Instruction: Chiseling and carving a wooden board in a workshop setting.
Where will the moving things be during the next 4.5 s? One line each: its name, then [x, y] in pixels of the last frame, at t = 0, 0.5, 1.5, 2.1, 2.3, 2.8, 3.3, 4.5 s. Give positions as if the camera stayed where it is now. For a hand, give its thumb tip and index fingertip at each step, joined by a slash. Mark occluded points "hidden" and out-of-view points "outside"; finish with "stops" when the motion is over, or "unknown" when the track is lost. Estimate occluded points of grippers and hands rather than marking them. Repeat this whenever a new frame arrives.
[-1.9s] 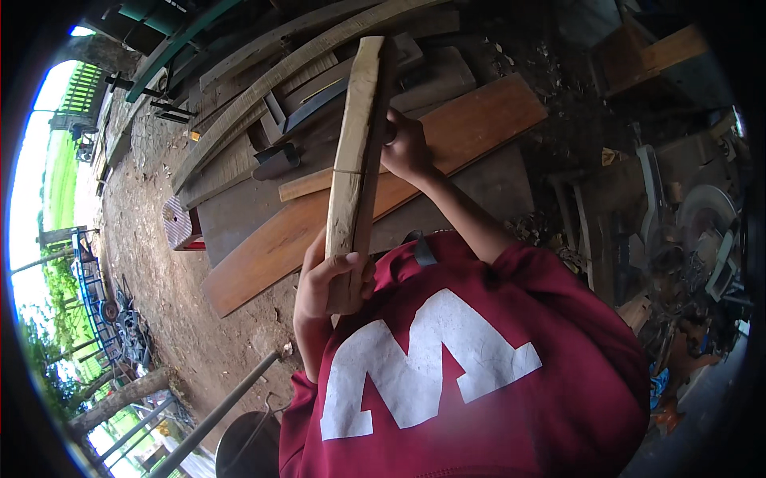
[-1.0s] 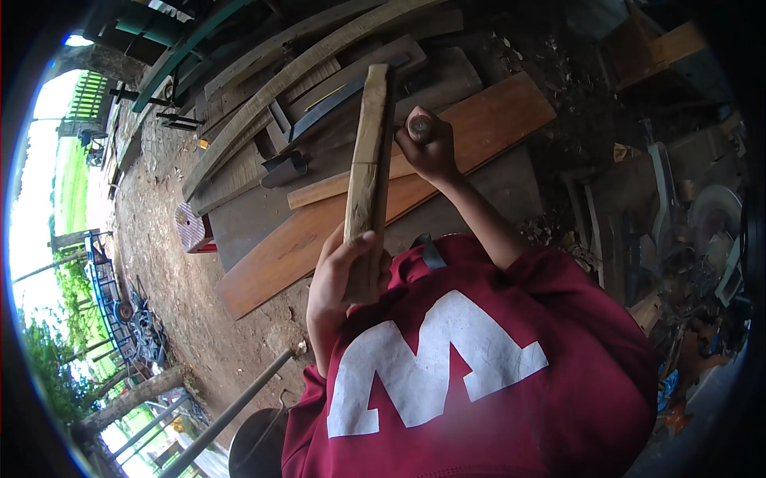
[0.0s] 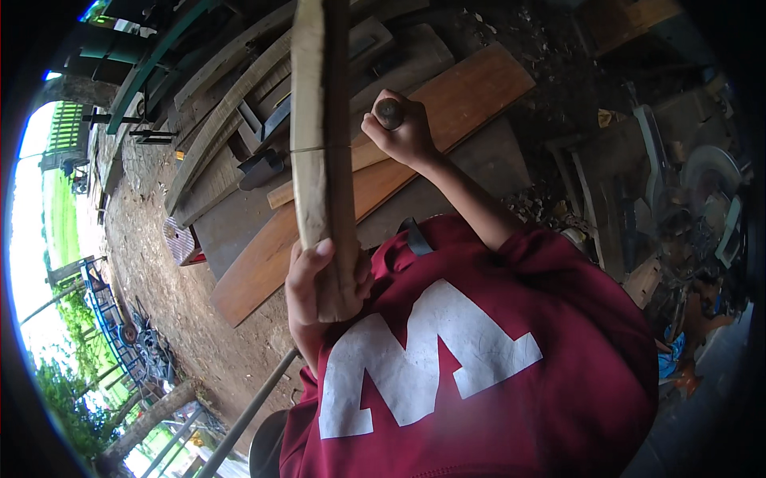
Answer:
thick pale wooden stick mallet: [321, 148] [330, 132] [437, 158] [390, 134] [351, 139] [361, 138] [352, 130] [293, 231]
wooden-handled chisel: [388, 114] [388, 113] [366, 119] [392, 104] [401, 100] [408, 98] [416, 100] [335, 180]
left hand: [321, 242]/[353, 246] [341, 238]/[359, 225] [391, 289]/[415, 221] [386, 252]/[404, 182] [360, 240]/[393, 185] [349, 250]/[394, 201] [332, 239]/[378, 201] [325, 265]/[328, 264]
right hand: [367, 119]/[381, 121] [366, 118]/[377, 119] [356, 129]/[368, 121] [364, 119]/[367, 110] [376, 107]/[381, 106] [382, 102]/[387, 101] [391, 98]/[397, 105] [326, 185]/[321, 174]

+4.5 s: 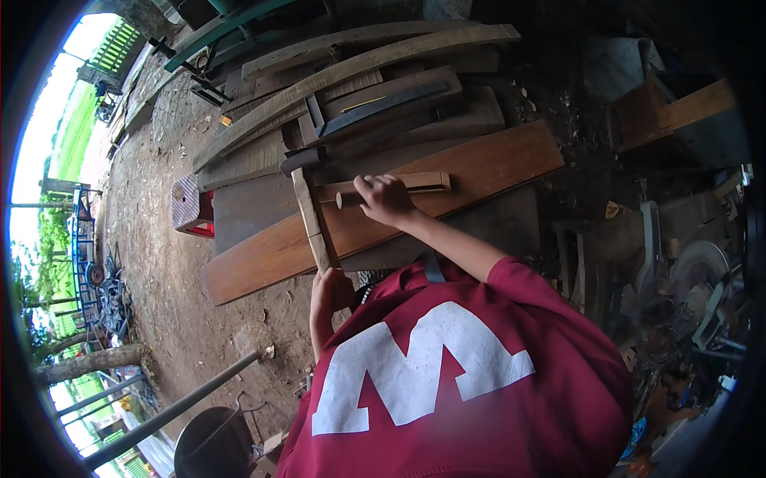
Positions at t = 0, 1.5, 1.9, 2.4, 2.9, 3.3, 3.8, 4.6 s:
thick pale wooden stick mallet: [315, 231] [340, 209] [333, 205] [328, 211] [327, 216] [328, 211] [325, 200] [322, 209]
wooden-handled chisel: [373, 196] [399, 169] [441, 150] [437, 159] [429, 152] [423, 151] [424, 153] [426, 172]
short narrow orange-brown wooden slat: [405, 183] [405, 183] [405, 183] [405, 183] [405, 183] [405, 183] [405, 183] [295, 181]
left hand: [335, 272]/[337, 272] [328, 260]/[316, 253] [317, 254]/[307, 246] [303, 259]/[293, 248] [300, 263]/[292, 252] [301, 261]/[293, 249] [303, 248]/[294, 239] [297, 256]/[288, 245]
right hand: [363, 198]/[364, 186] [375, 164]/[391, 164] [429, 134]/[437, 141] [436, 143]/[440, 149] [420, 141]/[426, 146] [413, 143]/[420, 147] [413, 144]/[421, 150] [417, 161]/[424, 169]

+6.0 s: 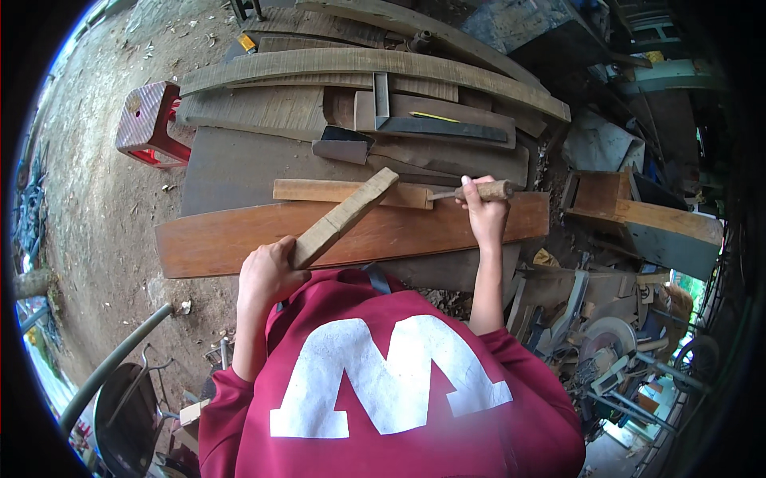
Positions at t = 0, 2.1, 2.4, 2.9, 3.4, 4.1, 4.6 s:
thick pale wooden stick mallet: [337, 222] [469, 220] [485, 213] [448, 205] [448, 226] [397, 202] [377, 189]
wooden-handled chisel: [472, 192] [446, 201] [447, 200] [451, 198] [454, 195] [460, 199] [457, 190]
left hand: [303, 275]/[290, 256] [434, 262]/[428, 267] [437, 265]/[437, 257] [404, 246]/[401, 260] [391, 268]/[391, 270] [342, 233]/[338, 249] [319, 257]/[321, 244]
right hand: [466, 181]/[467, 189] [439, 178]/[448, 188] [443, 182]/[451, 186] [457, 183]/[463, 182] [447, 177]/[455, 187] [441, 183]/[447, 185] [433, 182]/[439, 192]

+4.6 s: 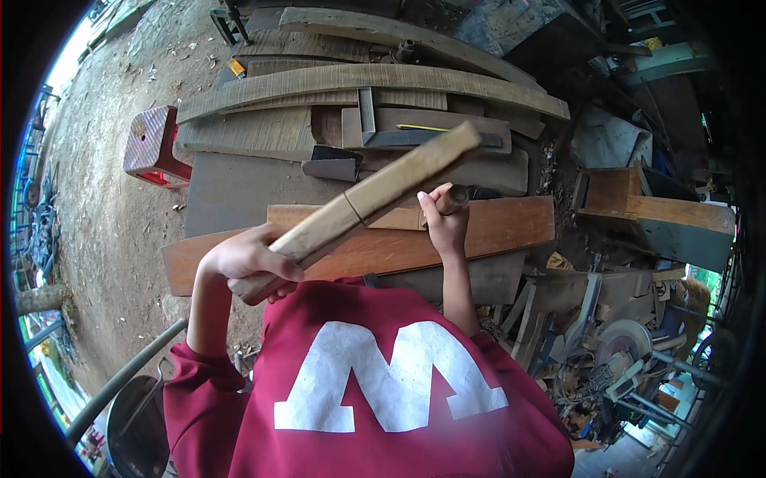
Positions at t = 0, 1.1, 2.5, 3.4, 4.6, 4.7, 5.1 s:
thick pale wooden stick mallet: [357, 208] [381, 240] [366, 217] [387, 276] [365, 263] [364, 270] [371, 216]
wooden-handled chisel: [449, 201] hidden [464, 232] [445, 222] [455, 222] stops
left hand: [300, 278]/[307, 264] [279, 322]/[301, 308] [286, 304]/[306, 283] [286, 354]/[309, 323] [274, 306]/[292, 297] [281, 303]/[295, 296] [290, 269]/[309, 264]
right hand: [423, 194]/[431, 204] [441, 211]/[449, 215] [458, 217]/[466, 227] [439, 214]/[452, 205] [431, 206]/[442, 216] stops

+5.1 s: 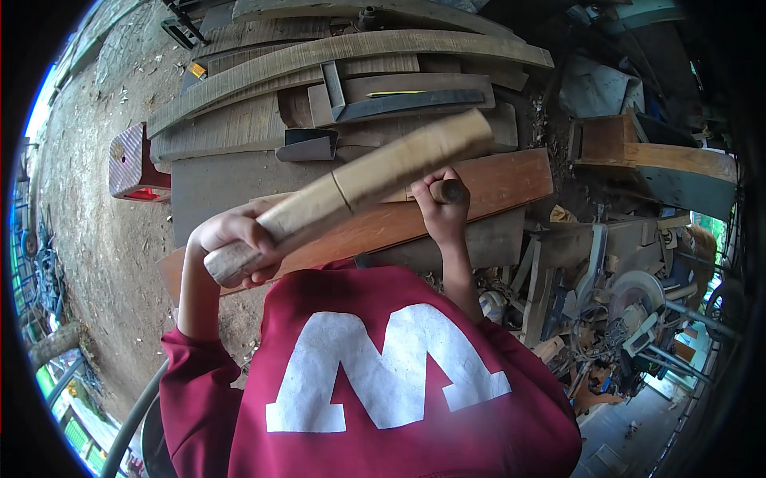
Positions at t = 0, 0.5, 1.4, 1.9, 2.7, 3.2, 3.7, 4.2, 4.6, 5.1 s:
thick pale wooden stick mallet: [347, 194] [375, 226] [370, 228] [329, 221] [332, 221] [361, 253] [377, 227] [384, 221] [384, 216] [398, 219]
wooden-handled chisel: [439, 191] hidden hidden [463, 196] [463, 198] [452, 188] [481, 205] [478, 200] [477, 191] [472, 189]
left hand: [270, 263]/[291, 253] [278, 293]/[308, 277] [275, 302]/[308, 281] [307, 262]/[300, 259] [313, 265]/[300, 259] [265, 300]/[300, 282] [301, 264]/[331, 270] [289, 279]/[324, 283] [314, 273]/[332, 270] [307, 284]/[335, 279]
right hand: [415, 179]/[427, 187] [415, 179]/[426, 183] [409, 184]/[419, 183] [472, 174]/[479, 185] [477, 176]/[482, 187] [432, 168]/[445, 176] [449, 186]/[458, 176] [451, 179]/[460, 170] [446, 173]/[456, 169] [445, 178]/[451, 170]

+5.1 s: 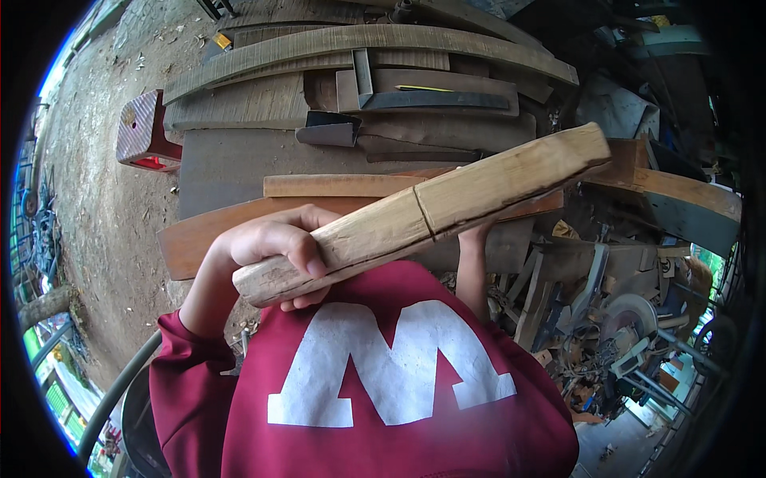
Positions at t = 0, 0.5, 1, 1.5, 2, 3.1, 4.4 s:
thick pale wooden stick mallet: [424, 213] [426, 213] [313, 212] [332, 221] [330, 206] [407, 232] [407, 201]
wooden-handled chisel: [489, 193] [485, 190] [480, 188] [479, 187] [481, 194] [449, 185] hidden
left hand: [325, 270]/[352, 267] [344, 272]/[364, 265] [294, 263]/[281, 256] [312, 268]/[292, 264] [309, 256]/[291, 251] [279, 283]/[335, 281] [305, 227]/[358, 215]
right hand: [464, 179]/[470, 172] [461, 172]/[464, 175] [476, 165]/[485, 174] [476, 166]/[484, 174] [476, 176]/[485, 180] [453, 176]/[463, 177] [425, 159]/[434, 168]

